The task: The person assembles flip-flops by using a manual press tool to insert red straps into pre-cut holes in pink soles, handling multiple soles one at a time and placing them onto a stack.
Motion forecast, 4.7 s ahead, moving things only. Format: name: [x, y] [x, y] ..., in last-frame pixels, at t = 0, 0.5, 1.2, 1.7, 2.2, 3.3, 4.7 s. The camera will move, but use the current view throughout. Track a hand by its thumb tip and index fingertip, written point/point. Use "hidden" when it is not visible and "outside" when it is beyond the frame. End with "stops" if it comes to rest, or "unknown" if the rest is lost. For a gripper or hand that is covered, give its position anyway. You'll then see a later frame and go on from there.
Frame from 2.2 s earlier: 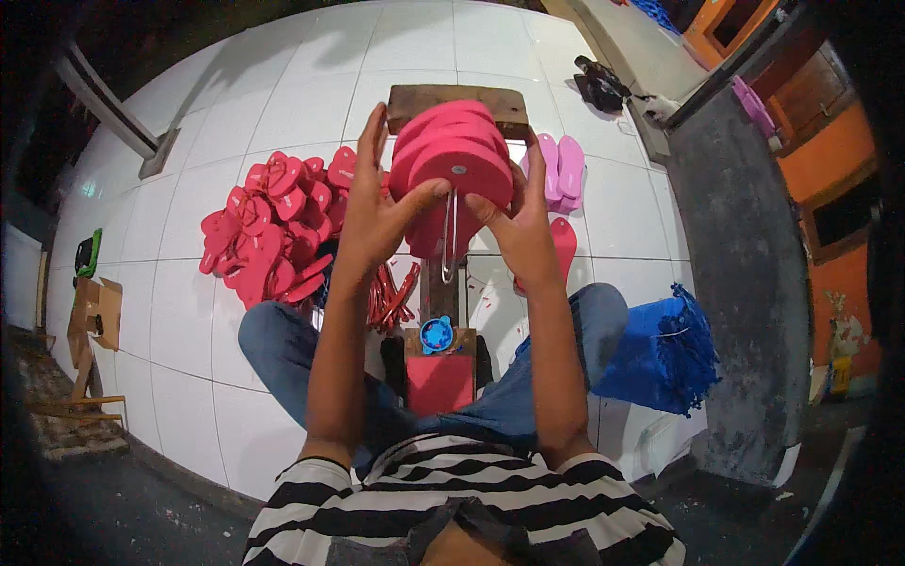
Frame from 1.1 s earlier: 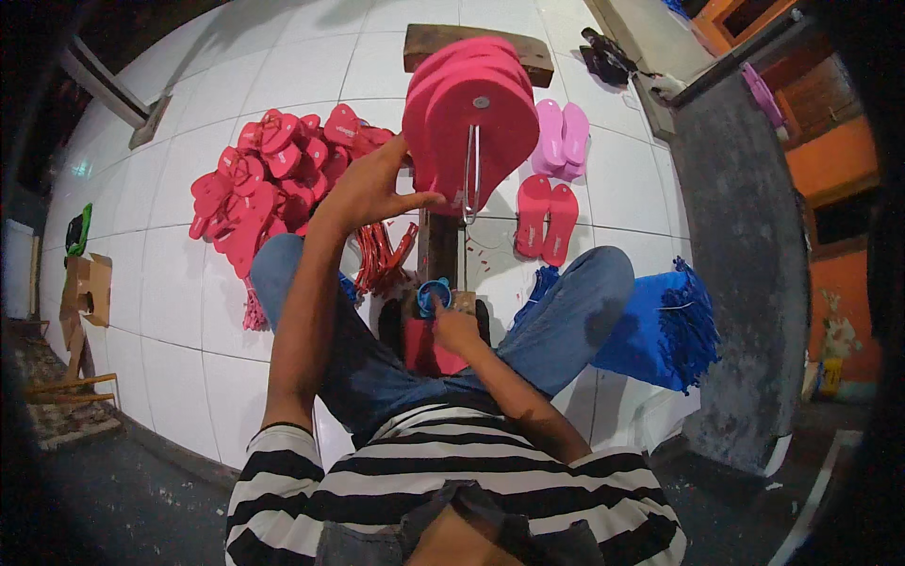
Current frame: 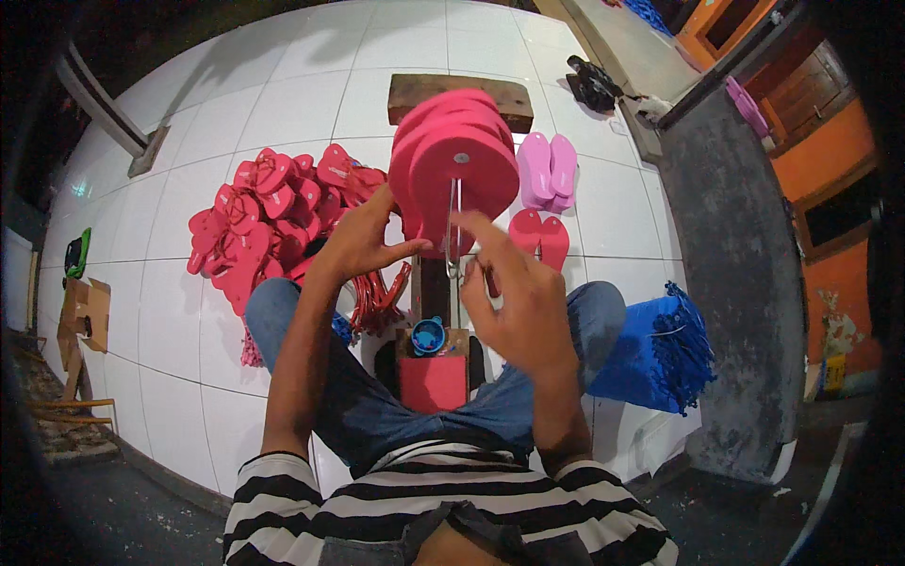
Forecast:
red flip-flop strap: hidden hidden hidden hidden hidden [375, 286] [439, 290]
left hand: [428, 250]/[412, 192] [429, 248]/[410, 199] [427, 248]/[412, 202] [425, 249]/[410, 202] [424, 245]/[410, 199] [391, 284]/[383, 268] [409, 325]/[398, 294]
right hand: [476, 271]/[467, 215] [465, 304]/[464, 278] [437, 361]/[432, 334] [497, 286]/[487, 233] [460, 283]/[457, 228] [436, 292]/[449, 275] [442, 287]/[439, 279]

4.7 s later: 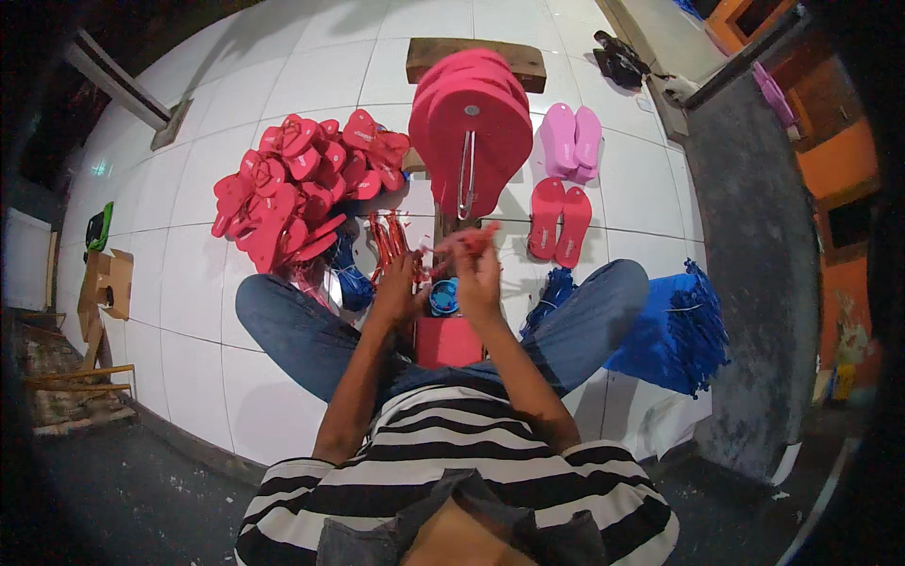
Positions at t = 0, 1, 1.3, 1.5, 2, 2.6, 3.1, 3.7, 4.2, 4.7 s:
red flip-flop strap: [455, 249] [448, 291] [448, 300] [450, 335] [620, 334] [463, 271] [409, 245] [423, 232] [423, 211] [413, 223]
red flip-flop strap: hidden hidden hidden hidden [287, 268] [447, 349] stops
left hand: [426, 285]/[416, 254] [459, 304]/[454, 287] [428, 315]/[424, 309] [405, 331]/[394, 324] [339, 291]/[345, 284] [437, 293]/[443, 276] [385, 195]/[383, 206] [386, 160]/[399, 168] [392, 158]/[408, 159] [380, 168]/[392, 173]
right hand: [456, 243]/[454, 236] [457, 317]/[457, 296] [492, 311]/[484, 308] [497, 342]/[505, 335] [564, 348]/[554, 352] [462, 275]/[458, 260] [442, 296]/[419, 295] [459, 271]/[411, 270] [464, 245]/[418, 246] [446, 245]/[414, 249]

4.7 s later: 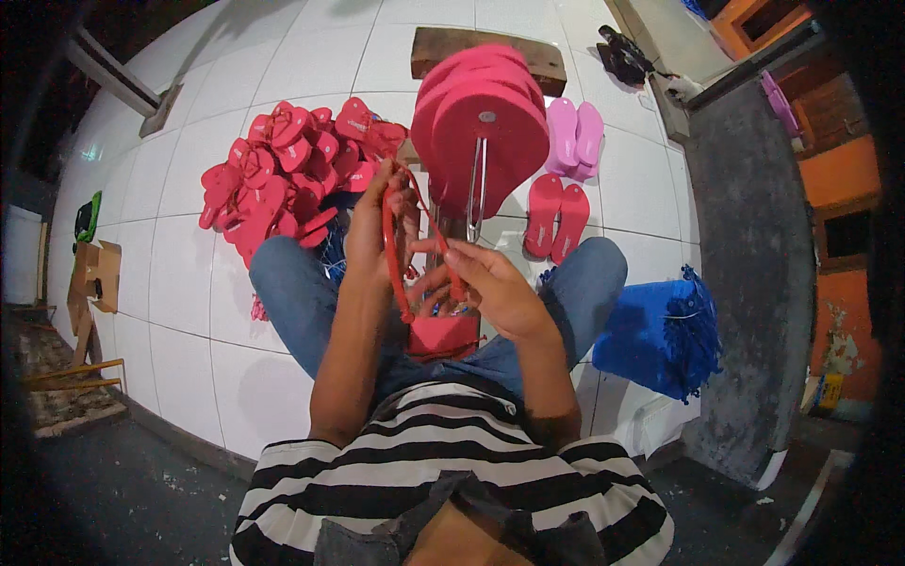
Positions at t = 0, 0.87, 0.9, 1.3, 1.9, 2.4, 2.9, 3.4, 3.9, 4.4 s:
pink flip-flop sole: [486, 150] [486, 150] [486, 150] [486, 150] [486, 150] [486, 150] [486, 150] [484, 148] [486, 177] [477, 187]
red flip-flop strap: [417, 226] [453, 319] [452, 319] [478, 301] [454, 298] [513, 253] [477, 223] [481, 218] [507, 238] hidden
left hand: [382, 165]/[396, 171] [453, 303]/[447, 295] [453, 301]/[447, 293] [463, 299]/[462, 299] [444, 297]/[450, 293] [465, 325]/[470, 316] [436, 231]/[435, 204] [457, 131]/[467, 80] [461, 179]/[452, 139] [460, 187]/[454, 155]
right hand: [452, 254]/[417, 255] [471, 328]/[473, 329] [471, 329]/[473, 330] [492, 297]/[491, 287] [475, 286]/[458, 282] [515, 259]/[507, 239] [484, 242]/[490, 227] [485, 243]/[486, 228] [511, 224]/[526, 192] [501, 191]/[504, 163]

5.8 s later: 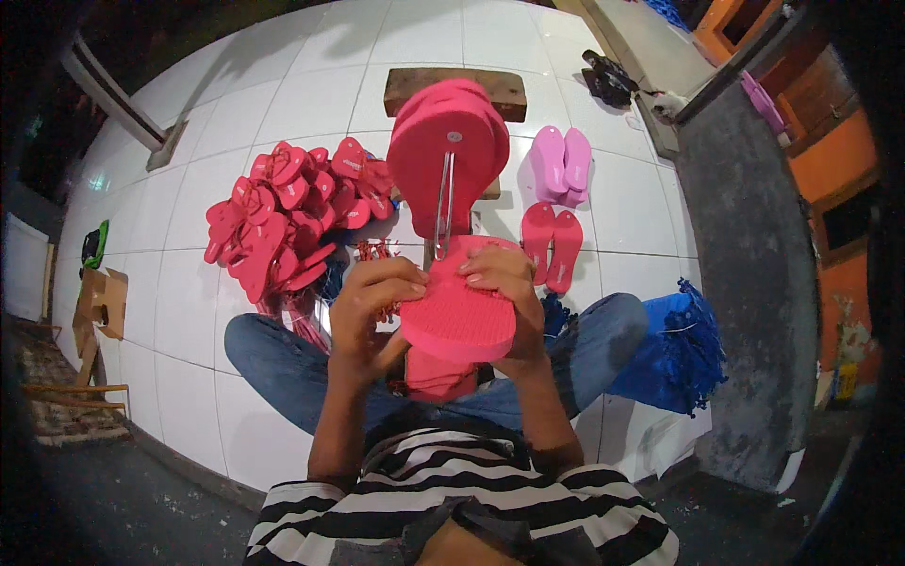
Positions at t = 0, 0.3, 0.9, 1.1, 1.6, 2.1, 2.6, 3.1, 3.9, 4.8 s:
pink flip-flop sole: [461, 299] [460, 282] [464, 164] [469, 170] [469, 170] [469, 170] [461, 171] [456, 173] [465, 202] [477, 328]
red flip-flop strap: hidden hidden [433, 277] [460, 262] [458, 259] [460, 273] [457, 305] [470, 320] [493, 345] [415, 419]
left hand: [429, 319]/[416, 290] [426, 285]/[409, 255] [426, 187]/[401, 189] [444, 274]/[444, 263] [368, 290]/[369, 284] [444, 267]/[445, 264] [446, 141]/[440, 106] [446, 168]/[431, 133] [427, 175]/[444, 155] [472, 327]/[454, 291]
right hand: [453, 311]/[474, 283] [455, 290]/[478, 257] [465, 195]/[555, 169] [460, 263]/[496, 244] [513, 301]/[512, 295] [461, 280]/[458, 260] [446, 265]/[451, 255] [454, 236]/[460, 233] [461, 208]/[471, 144] [456, 326]/[459, 274]

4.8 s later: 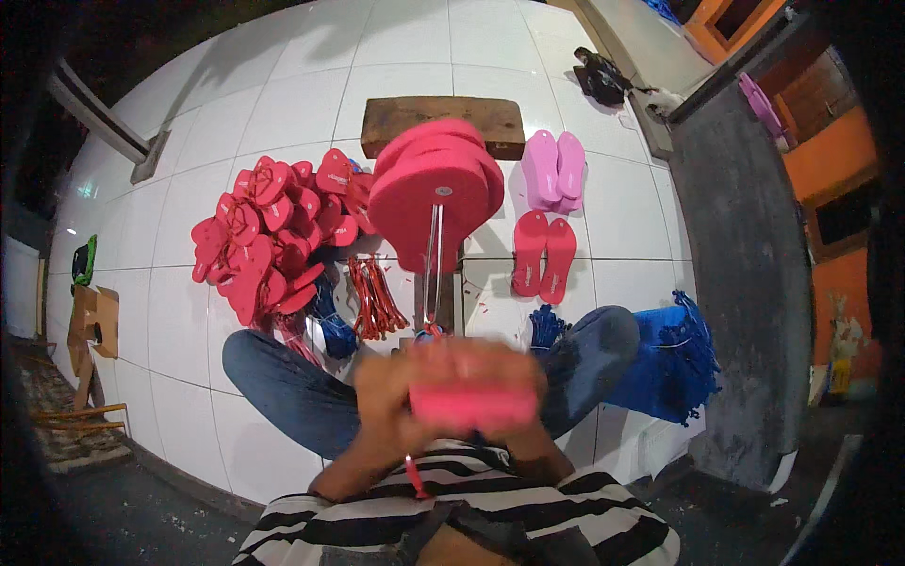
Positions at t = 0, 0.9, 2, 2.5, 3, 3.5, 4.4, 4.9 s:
pink flip-flop sole: [472, 391] [418, 365] [400, 362] [410, 221] [410, 221] [410, 221] [427, 241] [421, 282]
red flip-flop strap: [416, 477] [405, 390] hidden [406, 309] [471, 347] [453, 313] [450, 304] hidden
left hand: [468, 396]/[448, 355] [413, 336]/[396, 321] [427, 366]/[377, 329] [386, 266]/[343, 245] [452, 365]/[455, 350] [379, 267]/[357, 238] [419, 252]/[398, 220] [426, 282]/[394, 247]
right hand: [451, 389]/[453, 339] [426, 388]/[428, 383] [444, 354]/[463, 333] [434, 289]/[453, 275] [496, 342]/[487, 342] [468, 312]/[444, 323] [460, 291]/[453, 320] [471, 275]/[447, 239]

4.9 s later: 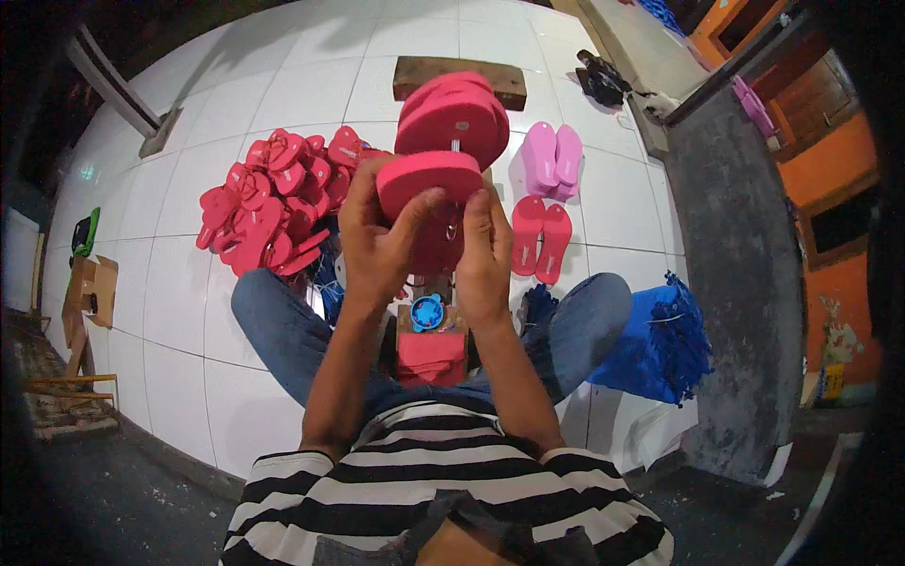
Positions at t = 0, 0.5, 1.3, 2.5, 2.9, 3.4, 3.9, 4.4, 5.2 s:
pink flip-flop sole: [430, 205] [426, 356] [449, 320] [481, 299] stops
pink flip-flop sole: [450, 133] [450, 133] [450, 133] [450, 133] [442, 149] [446, 160] [444, 217] [446, 293] [463, 260]
red flip-flop strap: hidden hidden [451, 341] hidden hidden hidden hidden [488, 266] hidden
red flip-flop strap: [431, 368] hidden hidden [452, 276] [474, 246] [566, 266] [509, 316] [463, 353] [443, 325]
left hand: [436, 195]/[409, 165] [417, 377]/[411, 361] [440, 283]/[437, 279] [433, 290]/[433, 272] [420, 145]/[412, 101] [434, 154]/[419, 123] [442, 187]/[431, 167] [447, 294]/[437, 269] [403, 296]/[379, 263]
right hand: [475, 196]/[454, 172] [452, 361]/[459, 322] [469, 306]/[463, 303] [464, 263]/[457, 245] [464, 245]/[469, 230] [471, 232]/[473, 212] [476, 185]/[464, 169] [477, 305]/[478, 299] [500, 275]/[449, 265]

